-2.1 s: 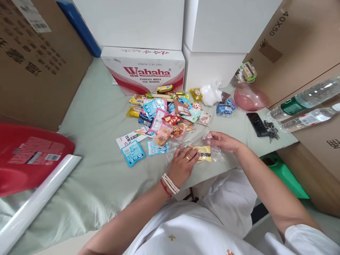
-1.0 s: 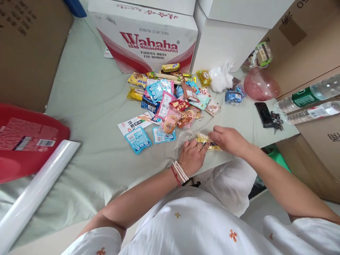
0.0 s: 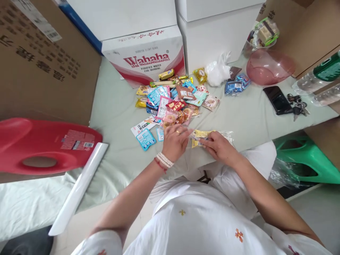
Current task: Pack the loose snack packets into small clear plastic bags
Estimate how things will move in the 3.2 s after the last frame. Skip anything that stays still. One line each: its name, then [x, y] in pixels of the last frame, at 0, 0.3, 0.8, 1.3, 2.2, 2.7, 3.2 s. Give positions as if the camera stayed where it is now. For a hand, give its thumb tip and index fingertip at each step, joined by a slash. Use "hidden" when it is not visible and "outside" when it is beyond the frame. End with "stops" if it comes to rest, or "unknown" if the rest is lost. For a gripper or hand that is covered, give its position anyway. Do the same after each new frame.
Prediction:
yellow snack packet in clear plastic wrap: [201, 137] [199, 140] [202, 137] [208, 141] [201, 131] [285, 72] [261, 69]
left hand: [186, 140]/[189, 134] [180, 151]/[183, 149] [196, 142]/[196, 145] [205, 140]/[200, 126] [203, 137]/[200, 124] [189, 150]/[191, 135] [166, 160]/[166, 155]
right hand: [205, 146]/[198, 143] [205, 147]/[197, 145] [203, 149]/[197, 149] [216, 136]/[217, 133] [205, 133]/[204, 130] [279, 78]/[289, 70] [265, 50]/[269, 52]

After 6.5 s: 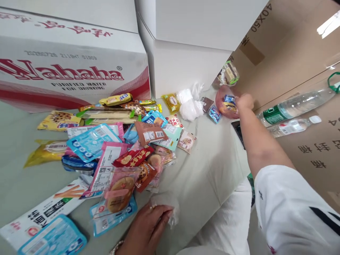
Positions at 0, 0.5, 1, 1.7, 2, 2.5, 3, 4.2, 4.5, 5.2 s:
light blue wrapped snack packet: [214, 113] [212, 113] [247, 95] [227, 99] stops
clear plastic bag: [167, 208] [166, 210] [166, 210] [167, 206] [167, 210] [167, 207] [164, 207] [174, 195] [176, 193] [176, 202]
left hand: [172, 213]/[174, 214] [171, 212]/[173, 212] [170, 212]/[174, 212] [170, 213]/[174, 213] [170, 213]/[175, 212] [170, 213]/[175, 211] [168, 212]/[171, 214] [158, 203]/[158, 203] [144, 205]/[151, 197] [157, 223]/[164, 201]
right hand: [235, 93]/[234, 94] [210, 116]/[216, 109] [250, 97]/[249, 91] [217, 97]/[217, 107] [203, 101]/[206, 103] unknown

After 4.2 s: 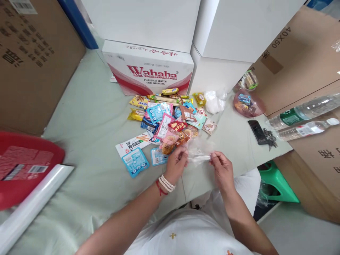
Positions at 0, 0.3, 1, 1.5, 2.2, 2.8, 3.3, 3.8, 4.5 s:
clear plastic bag: [199, 152] [200, 151] [201, 154] [206, 159] [201, 157] [209, 158] [205, 161] [220, 139] [217, 153]
left hand: [190, 152]/[188, 156] [184, 148]/[185, 150] [191, 156]/[193, 153] [198, 161]/[197, 162] [200, 163]/[196, 161] [192, 150]/[188, 153] [180, 160]/[172, 159] [199, 166]/[207, 163] [191, 156]/[185, 160]
right hand: [212, 155]/[210, 155] [214, 172]/[213, 178] [211, 152]/[211, 154] [224, 154]/[224, 153] [202, 160]/[203, 161] [229, 160]/[229, 162] [232, 153]/[232, 156] [230, 152]/[226, 153] [224, 172]/[219, 175]

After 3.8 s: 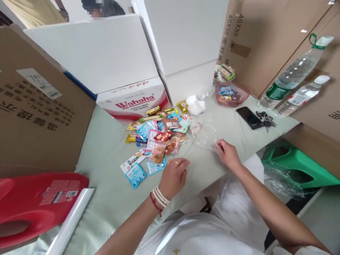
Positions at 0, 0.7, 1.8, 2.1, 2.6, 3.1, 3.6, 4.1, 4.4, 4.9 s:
clear plastic bag: [205, 136] [205, 150] [195, 166] [192, 162] [194, 157] [193, 163] [195, 167] [197, 172] stops
pink cookie packet: [158, 153] [158, 153] [158, 153] [158, 153] [158, 153] [158, 153] [158, 153] [158, 153] [157, 156] [192, 147]
left hand: [183, 166]/[191, 162] [173, 158]/[172, 163] [171, 168]/[167, 172] [172, 177]/[182, 169] [175, 173]/[179, 174] [177, 172]/[173, 181] [176, 176]/[180, 175] [181, 175]/[182, 163] [185, 176]/[182, 163] [186, 176]/[180, 163]
right hand: [216, 145]/[215, 148] [214, 167]/[213, 170] [213, 181]/[216, 189] [203, 161]/[198, 160] [203, 167]/[201, 159] [204, 177]/[196, 179] [199, 165]/[196, 158] [176, 151]/[172, 149] [153, 155]/[151, 154] [192, 152]/[194, 153]

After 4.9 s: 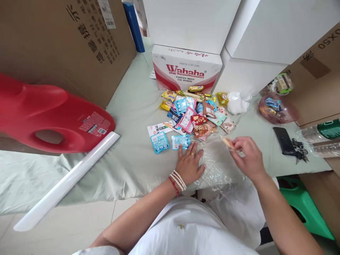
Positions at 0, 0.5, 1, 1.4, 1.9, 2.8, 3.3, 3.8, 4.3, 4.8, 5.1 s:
clear plastic bag: [218, 166] [219, 167] [220, 166] [220, 164] [219, 165] [222, 165] [222, 166] [224, 160] [225, 157] stops
pink cookie packet: [228, 143] [220, 160] [220, 160] [217, 161] [212, 160] [217, 159] stops
pink cookie packet: [209, 128] [210, 130] [233, 123] [217, 160] [213, 159] [218, 157] stops
left hand: [205, 166]/[203, 151] [206, 165]/[200, 147] [206, 165]/[200, 147] [204, 164]/[200, 147] [204, 164]/[200, 147] [201, 167]/[209, 157] [189, 166]/[202, 155] [202, 158]/[201, 161] [204, 168]/[211, 151] [205, 146]/[204, 140] [204, 147]/[203, 130]
right hand: [229, 148]/[232, 150] [213, 130]/[214, 135] [233, 124]/[234, 129] [217, 172]/[218, 165] [217, 166]/[216, 154] [221, 169]/[222, 151] [236, 189]/[229, 184] [238, 158]/[235, 160] [228, 142]/[230, 132] [225, 138]/[225, 138] [224, 142]/[223, 143]

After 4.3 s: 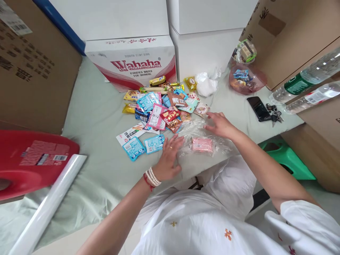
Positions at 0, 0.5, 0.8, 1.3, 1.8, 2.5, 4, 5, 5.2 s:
clear plastic bag: [203, 142] [203, 142] [202, 143] [191, 145] [193, 146] [193, 146] [213, 147] [210, 145] [206, 145]
pink cookie packet: [202, 145] [202, 145] [202, 145] [196, 144] [195, 145] [194, 145] [202, 145] stops
pink cookie packet: [202, 145] [202, 145] [202, 145] [196, 144] [194, 145] [194, 144] [202, 144] stops
left hand: [184, 160]/[186, 142] [183, 138]/[181, 132] [184, 139]/[177, 122] [176, 141]/[179, 137] [170, 145]/[174, 148] [176, 143]/[178, 142] [198, 144]/[200, 133] [200, 151]/[212, 147] [202, 150]/[211, 148]
right hand: [205, 127]/[205, 116] [201, 124]/[202, 124] [199, 128]/[200, 129] [201, 153]/[191, 152] [199, 153]/[192, 149] [200, 151]/[191, 152] [228, 150]/[228, 145] [220, 145]/[218, 144] [215, 146]/[211, 145]

